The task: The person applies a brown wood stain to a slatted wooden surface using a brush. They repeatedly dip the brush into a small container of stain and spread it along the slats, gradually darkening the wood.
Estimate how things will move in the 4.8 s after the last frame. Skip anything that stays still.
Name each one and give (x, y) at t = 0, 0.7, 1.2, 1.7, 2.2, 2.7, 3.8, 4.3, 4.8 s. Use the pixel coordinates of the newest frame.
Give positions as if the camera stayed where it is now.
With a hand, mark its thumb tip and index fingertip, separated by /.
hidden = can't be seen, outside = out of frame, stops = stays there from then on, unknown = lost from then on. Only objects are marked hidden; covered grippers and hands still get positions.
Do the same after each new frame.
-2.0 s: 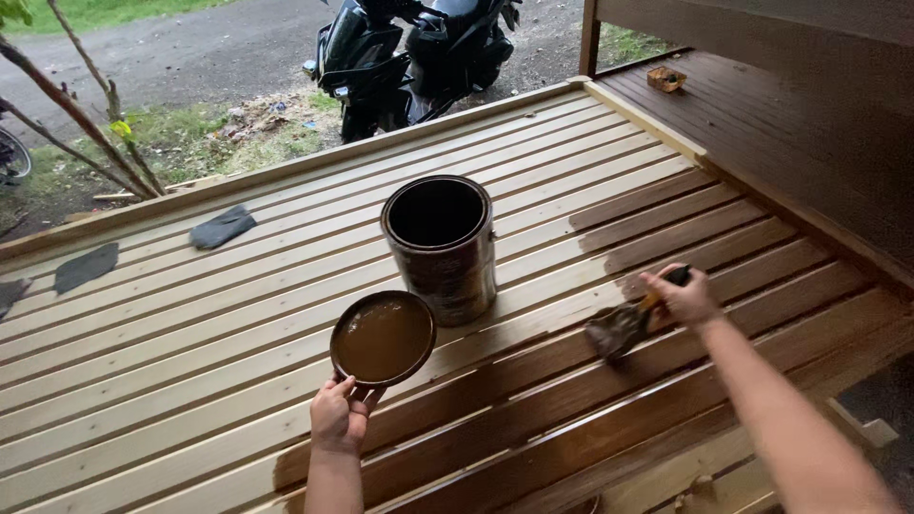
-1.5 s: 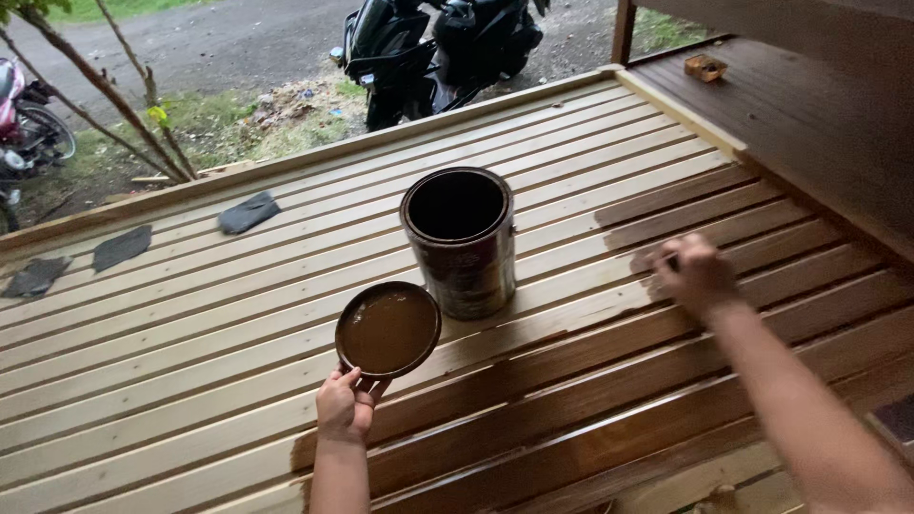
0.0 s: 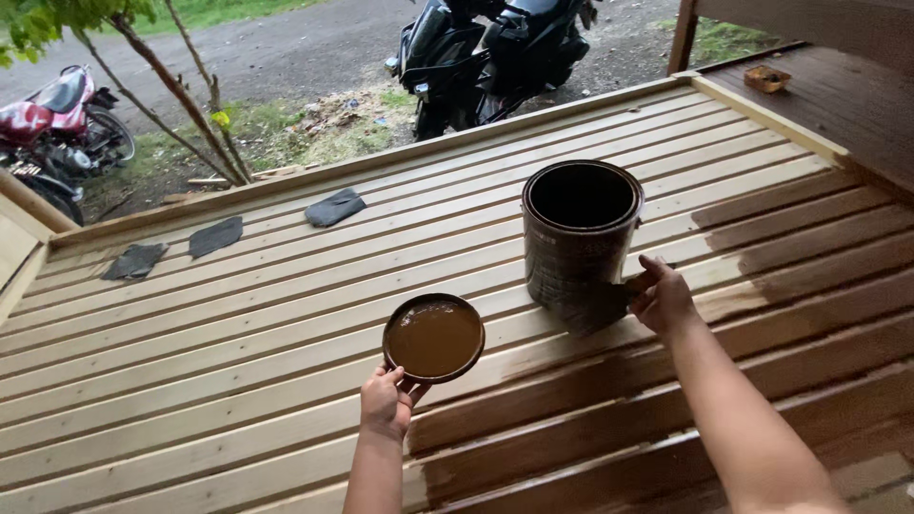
open brown stain can: (578, 238) (509, 228) (451, 218) stops
round can lid holding stain: (433, 338) (404, 335) (347, 361) (402, 341) (487, 328) (519, 319) (517, 308) (539, 302) (528, 300)
paintbrush: (614, 297) (529, 311) (408, 328) (413, 319) (503, 297) (585, 276) (705, 300) (750, 278) (733, 272)
left hand: (398, 368)/(401, 351) (368, 369)/(373, 352) (316, 399)/(318, 378) (364, 377)/(371, 361) (452, 354)/(453, 336) (483, 344)/(486, 331) (486, 338)/(487, 323) (508, 329)/(510, 313) (493, 329)/(491, 318)
right hand: (641, 254)/(649, 266) (550, 259)/(547, 273) (424, 274)/(424, 289) (427, 281)/(433, 292) (502, 302)/(511, 294) (609, 249)/(604, 251) (722, 278)/(730, 275) (726, 264)/(734, 268) (726, 263)/(731, 267)

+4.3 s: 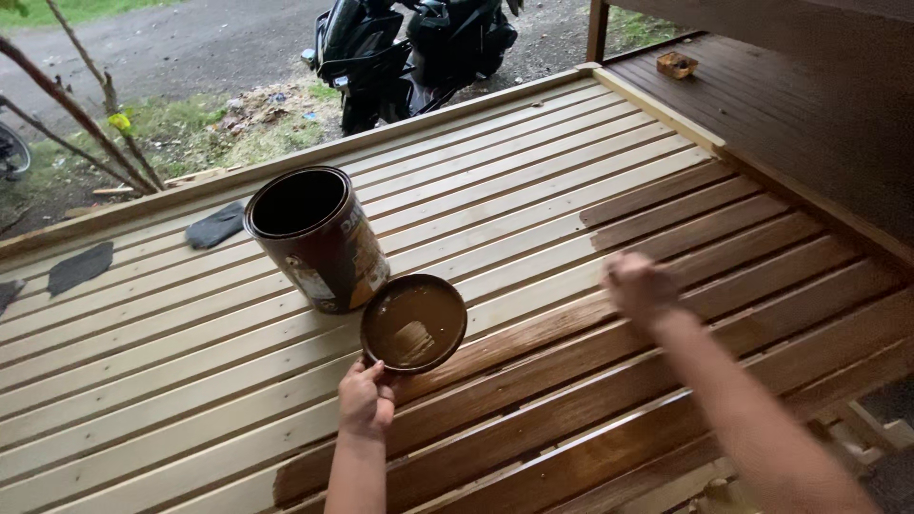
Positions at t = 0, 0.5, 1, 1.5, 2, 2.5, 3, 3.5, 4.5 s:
round can lid holding stain: (413, 324) (403, 322) (360, 332) (380, 322) (386, 323) (369, 319) (413, 303) (402, 310) (297, 357)
paintbrush: (621, 281) (602, 278) (446, 364) (575, 310) (558, 304) (477, 339) (648, 255) (537, 311) (392, 389)
left hand: (379, 357)/(383, 338) (365, 358)/(364, 345) (322, 372)/(328, 350) (344, 362)/(349, 341) (347, 362)/(352, 347) (332, 360)/(337, 340) (376, 340)/(379, 323) (365, 345)/(371, 329) (253, 407)/(260, 386)
right hand: (599, 269)/(607, 272) (595, 270)/(601, 273) (444, 348)/(451, 351) (584, 276)/(593, 280) (547, 291)/(562, 306) (476, 316)/(482, 319) (645, 236)/(656, 237) (531, 296)/(537, 297) (384, 372)/(392, 377)

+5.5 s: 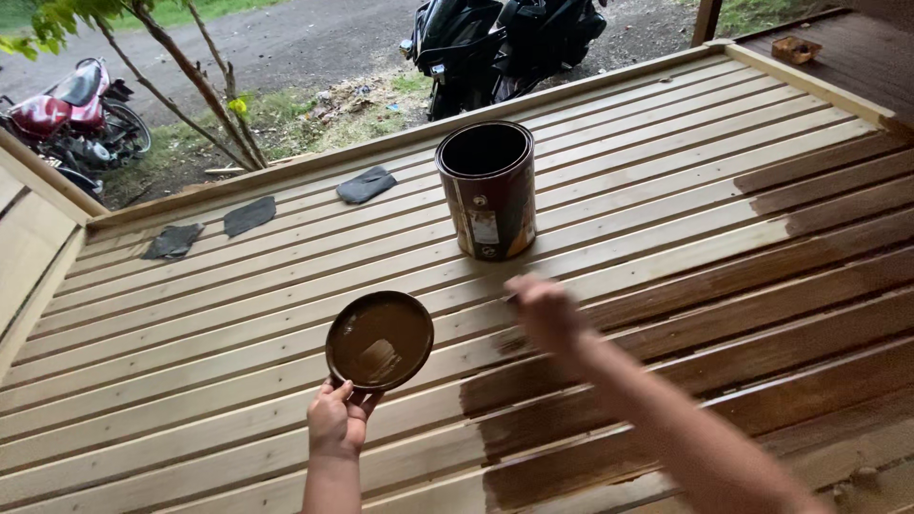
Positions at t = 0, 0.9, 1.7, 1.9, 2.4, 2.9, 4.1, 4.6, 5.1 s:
round can lid holding stain: (380, 341) (368, 352) (401, 332) (446, 309) (536, 300) (477, 327) (621, 274) (555, 296) (463, 324)
paintbrush: (518, 303) (585, 281) (537, 329) (616, 307) (775, 264) (585, 338) (911, 234) (733, 256) (576, 321)
left hand: (346, 381)/(348, 361) (334, 393)/(338, 371) (370, 370)/(370, 351) (415, 348)/(416, 329) (512, 335)/(507, 322) (453, 370)/(445, 349) (601, 309)/(596, 295) (534, 331)/(524, 318) (438, 363)/(430, 342)
right hand: (513, 291)/(520, 292) (566, 275)/(583, 273) (542, 321)/(549, 319) (624, 302)/(629, 298) (774, 268)/(764, 275) (588, 338)/(579, 339) (910, 227)/(910, 219) (720, 248)/(725, 248) (540, 338)/(547, 319)

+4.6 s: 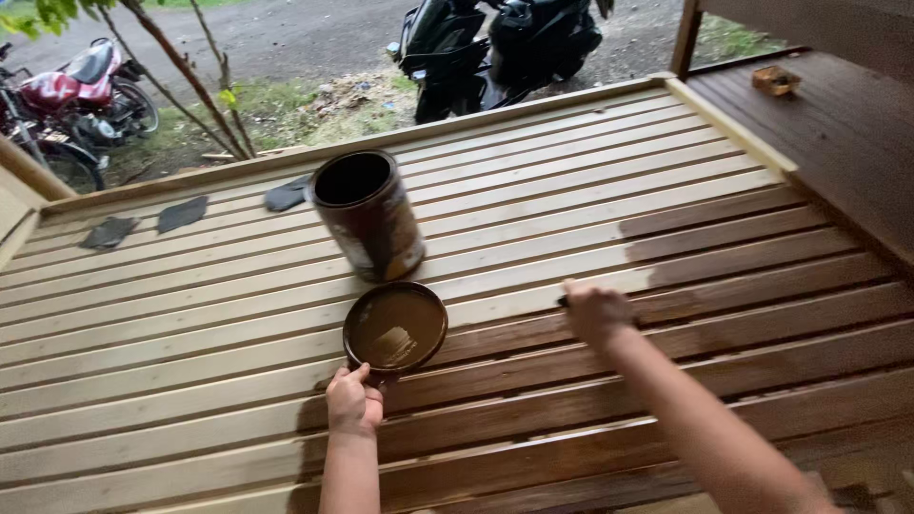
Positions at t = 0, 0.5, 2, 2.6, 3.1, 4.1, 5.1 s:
round can lid holding stain: (396, 327) (303, 346) (463, 314) (480, 302) (465, 297) (449, 290) (440, 291)
paintbrush: (576, 303) (399, 355) (468, 305) (599, 234) (617, 247) (563, 260) (593, 274)
left hand: (364, 360)/(362, 346) (266, 382)/(269, 360) (428, 339)/(435, 323) (445, 327)/(450, 311) (429, 324)/(435, 314) (414, 316)/(416, 306) (406, 318)/(406, 306)
right hand: (562, 295)/(572, 293) (365, 367)/(371, 350) (465, 322)/(465, 306) (640, 208)/(630, 212) (596, 244)/(615, 246) (549, 250)/(565, 250) (561, 255)/(573, 270)

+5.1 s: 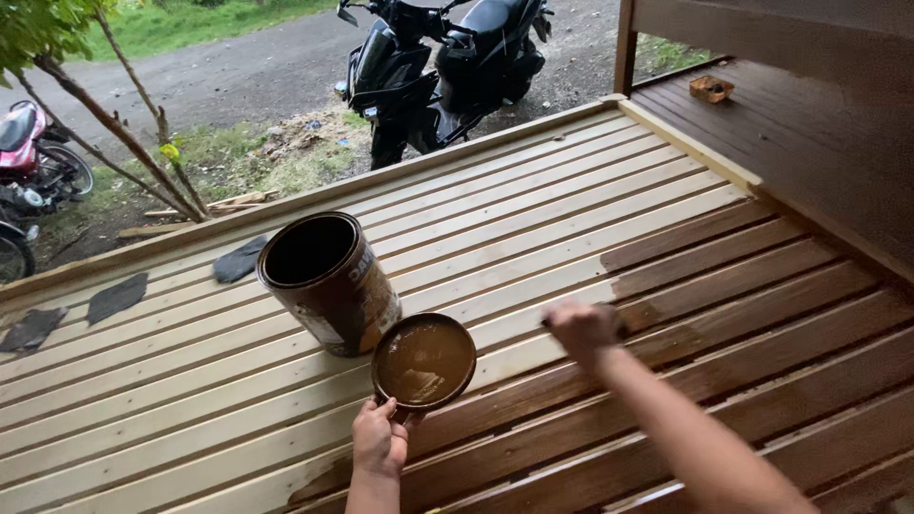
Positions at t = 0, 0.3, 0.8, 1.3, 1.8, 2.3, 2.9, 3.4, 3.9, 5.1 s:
round can lid holding stain: (424, 361) (385, 378) (394, 372) (394, 376) (387, 378) (387, 381) (399, 374) (372, 384) (392, 377) (397, 376)
paintbrush: (587, 323) (485, 364) (549, 335) (547, 345) (586, 302) (485, 364) (607, 291) (467, 386) (599, 284) (618, 281)
left hand: (389, 400)/(388, 384) (352, 414)/(349, 403) (364, 404)/(363, 389) (361, 416)/(360, 405) (355, 414)/(350, 408) (354, 416)/(350, 401) (365, 413)/(366, 400) (340, 416)/(335, 409) (359, 412)/(358, 400) (364, 413)/(364, 400)
right hand: (550, 306)/(565, 320) (446, 362)/(454, 359) (554, 301)/(564, 309) (504, 339)/(521, 340) (563, 287)/(575, 286) (447, 357)/(464, 359) (597, 284)/(606, 282) (418, 395)/(437, 387) (583, 281)/(601, 271) (604, 280)/(617, 268)

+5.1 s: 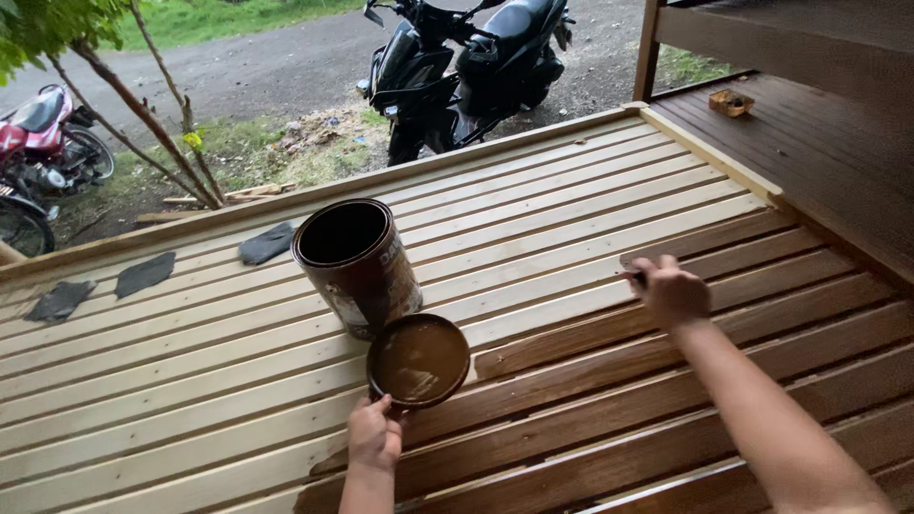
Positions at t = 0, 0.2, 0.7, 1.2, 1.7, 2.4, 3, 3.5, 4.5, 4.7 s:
round can lid holding stain: (418, 360) (419, 360) (368, 386) (412, 366) (533, 337) (498, 343) (377, 377) (446, 353) (436, 351) (419, 356)
paintbrush: (640, 278) (651, 301) (488, 363) (545, 335) (766, 271) (674, 302) (445, 379) (466, 346) (593, 282) (539, 311)
left hand: (386, 393)/(386, 381) (387, 391)/(385, 379) (334, 418)/(333, 402) (380, 400)/(377, 387) (510, 370)/(504, 353) (470, 378)/(466, 360) (346, 412)/(339, 394) (415, 383)/(414, 367) (405, 382)/(404, 372) (389, 388)/(388, 376)
right hand: (627, 276)/(639, 266) (620, 297)/(632, 293) (448, 379)/(462, 371) (559, 294)/(563, 308) (785, 227)/(794, 248) (635, 304)/(648, 299) (435, 365)/(447, 363) (460, 362)/(457, 348) (576, 277)/(599, 280) (512, 317)/(525, 315)

